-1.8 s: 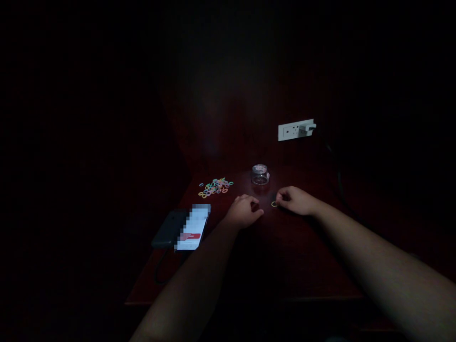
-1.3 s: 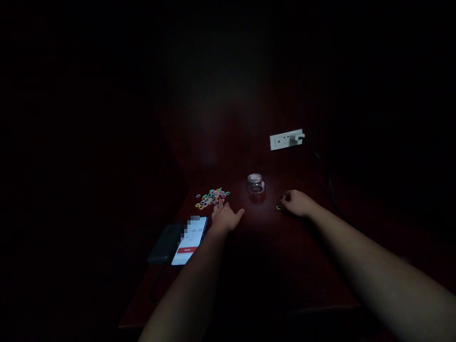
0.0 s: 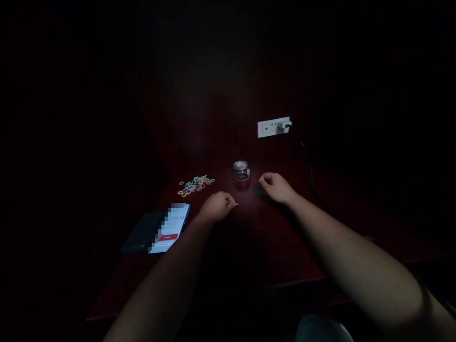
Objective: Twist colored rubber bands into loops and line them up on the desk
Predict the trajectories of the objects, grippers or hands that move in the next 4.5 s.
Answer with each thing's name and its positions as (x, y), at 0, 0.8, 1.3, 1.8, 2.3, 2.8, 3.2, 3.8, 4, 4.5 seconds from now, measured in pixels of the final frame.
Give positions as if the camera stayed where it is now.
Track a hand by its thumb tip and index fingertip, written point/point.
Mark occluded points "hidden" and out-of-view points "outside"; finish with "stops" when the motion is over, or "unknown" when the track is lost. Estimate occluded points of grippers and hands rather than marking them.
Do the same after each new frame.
pink rubber band: (236, 204) (245, 202) stops
left hand: (236, 205)/(234, 206) (245, 206)/(243, 201) (244, 205)/(244, 202) (245, 204)/(243, 203) (245, 204)/(243, 202) (245, 201)/(242, 199) stops
right hand: (259, 182)/(260, 187) (246, 201)/(247, 204) (247, 200)/(248, 203) (247, 202)/(248, 204) (246, 203)/(251, 204) (246, 202)/(250, 203) (255, 181)/(252, 185) (244, 198)/(249, 207) (244, 199)/(247, 208) (243, 202)/(248, 207)

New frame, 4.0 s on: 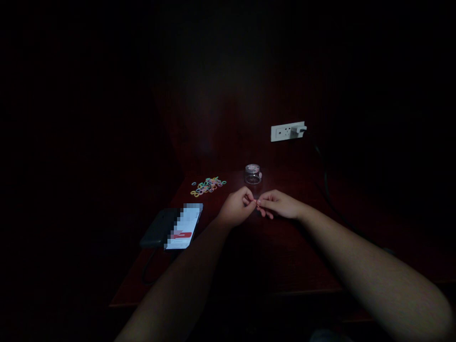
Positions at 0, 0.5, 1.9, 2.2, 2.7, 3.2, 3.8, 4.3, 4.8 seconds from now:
right hand: (257, 202)/(259, 211) (257, 205)/(261, 211) (260, 203)/(263, 206) (264, 196)/(267, 200) (259, 202)/(262, 205) (262, 195)/(261, 198) (259, 203)/(257, 202) stops

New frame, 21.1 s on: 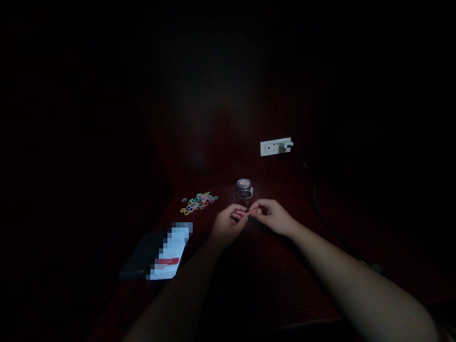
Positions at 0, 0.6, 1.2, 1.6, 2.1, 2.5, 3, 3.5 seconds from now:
left hand: (247, 217)/(247, 211) (249, 218)/(246, 215) (250, 220)/(248, 217) (249, 218)/(247, 219) (251, 214)/(245, 216) (253, 214)/(247, 216) (253, 212)/(248, 214) (255, 210)/(250, 213)
right hand: (251, 215)/(250, 214) (250, 217)/(249, 214) (249, 219)/(247, 217) (277, 202)/(275, 202) (270, 213)/(272, 215) (265, 214)/(269, 215) (270, 211)/(273, 212) (272, 206)/(278, 208)

